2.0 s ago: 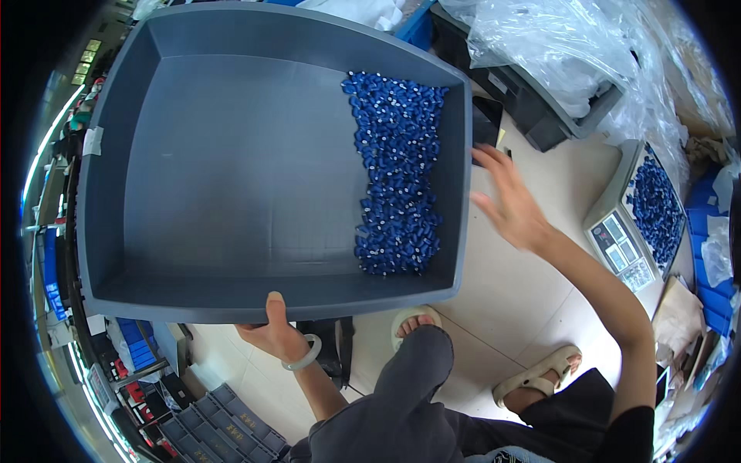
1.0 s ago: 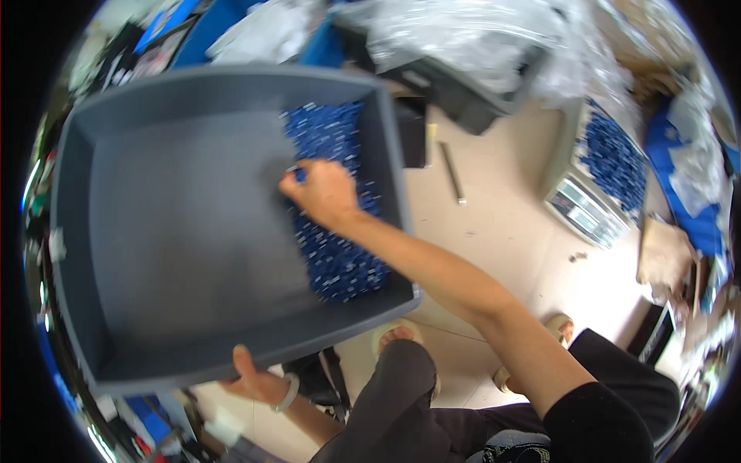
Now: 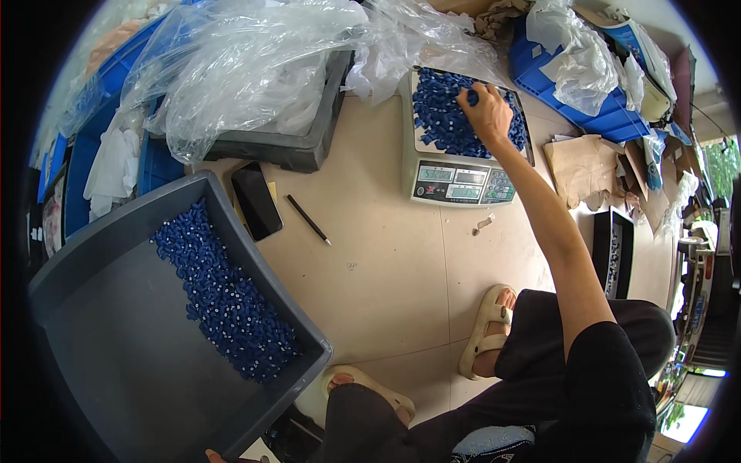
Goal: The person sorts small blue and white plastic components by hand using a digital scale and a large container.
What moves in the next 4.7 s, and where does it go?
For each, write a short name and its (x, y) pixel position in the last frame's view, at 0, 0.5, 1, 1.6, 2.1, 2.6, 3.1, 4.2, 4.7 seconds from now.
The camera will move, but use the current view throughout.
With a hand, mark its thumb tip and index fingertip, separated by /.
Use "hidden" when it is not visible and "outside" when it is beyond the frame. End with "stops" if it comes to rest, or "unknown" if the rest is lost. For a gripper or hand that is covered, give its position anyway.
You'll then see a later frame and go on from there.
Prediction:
large gray plastic bin: (162, 328) (160, 346) (167, 343) (157, 336) (160, 338) (164, 333) (165, 336) (146, 353) (151, 360)
handful of small blue plastic components: hidden hidden hidden hidden (198, 320) (202, 291) (466, 92) hidden hidden
right hand: (463, 92)/(474, 91) (506, 86)/(500, 82) (216, 325)/(202, 279) (214, 329)/(216, 307) (197, 326)/(203, 312) (202, 301)/(212, 285) (452, 89)/(468, 84) (191, 277)/(186, 239) (208, 296)/(218, 287)

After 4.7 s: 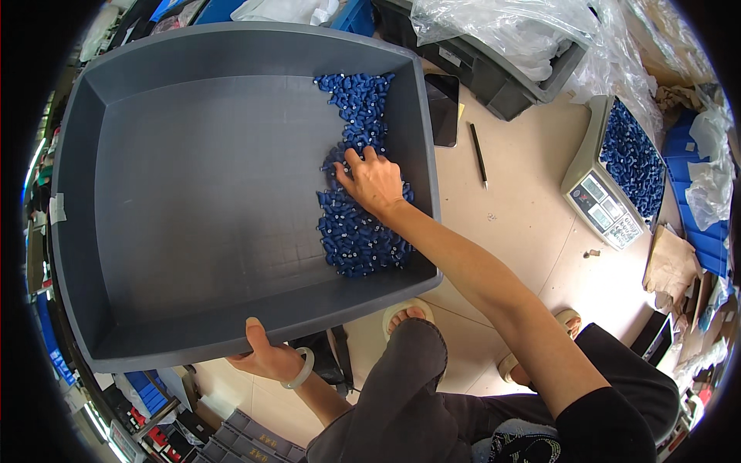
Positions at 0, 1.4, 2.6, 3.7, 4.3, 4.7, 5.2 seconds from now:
large gray plastic bin: (237, 191) (318, 161) (263, 186) (279, 166) (257, 172) (272, 189) (274, 163)
handful of small blue plastic components: (346, 167) (656, 158) hidden hidden hidden hidden hidden
handful of small blue plastic components: hidden hidden hidden (319, 169) (320, 178) (340, 185) (311, 186)
left hand: (247, 322)/(229, 317) (241, 318)/(218, 311) (243, 321)/(222, 319) (228, 316)/(213, 312) (232, 295)/(220, 289) (245, 286)/(239, 284) (222, 254)/(231, 252)
right hand: (339, 165)/(355, 163) (656, 149)/(657, 159) (337, 222)/(338, 167) (317, 171)/(324, 162) (317, 187)/(323, 175) (334, 196)/(334, 189) (316, 202)/(314, 197)

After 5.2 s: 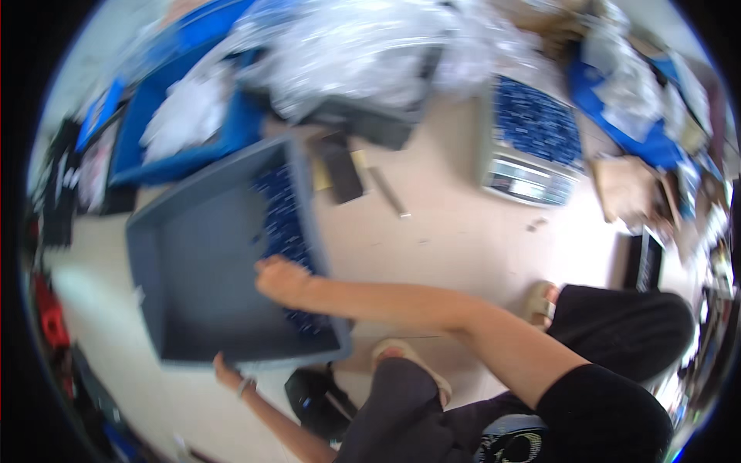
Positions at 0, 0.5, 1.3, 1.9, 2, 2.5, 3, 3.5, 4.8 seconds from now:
handful of small blue plastic components: (265, 275) (540, 121) (557, 116) hidden hidden hidden hidden hidden hidden
few small blue plastic components: hidden hidden hidden (591, 110) (573, 106) (264, 292) hidden hidden hidden
left hand: (215, 356)/(222, 352) (213, 374)/(195, 380) (237, 378)/(214, 378) (232, 378)/(211, 378) (232, 379)/(210, 378) (230, 375)/(207, 374) (225, 372)/(203, 371) (277, 289)/(263, 266) (276, 287)/(274, 283)
right hand: (274, 288)/(271, 284) (535, 121)/(535, 112) (552, 109)/(558, 112) (594, 93)/(585, 105) (574, 84)/(563, 94) (266, 306)/(270, 302) (494, 133)/(493, 125) (551, 113)/(548, 108) (383, 230)/(379, 227)

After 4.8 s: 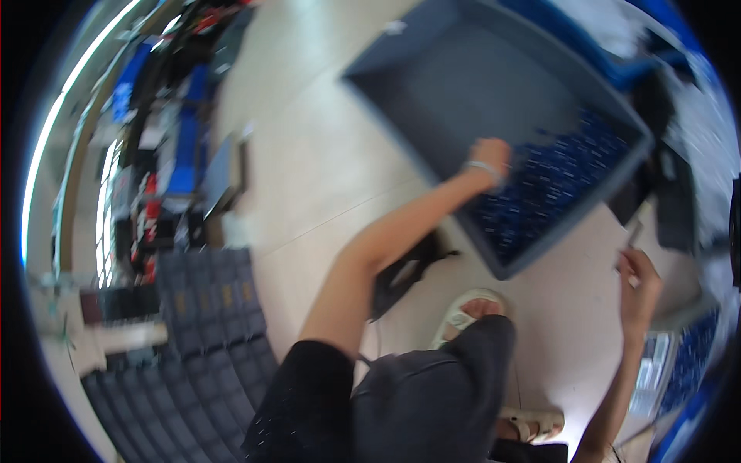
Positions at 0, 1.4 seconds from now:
left hand: (490, 163)/(492, 159) (361, 261)/(347, 253)
right hand: (617, 256)/(617, 251) (608, 359)/(607, 351)

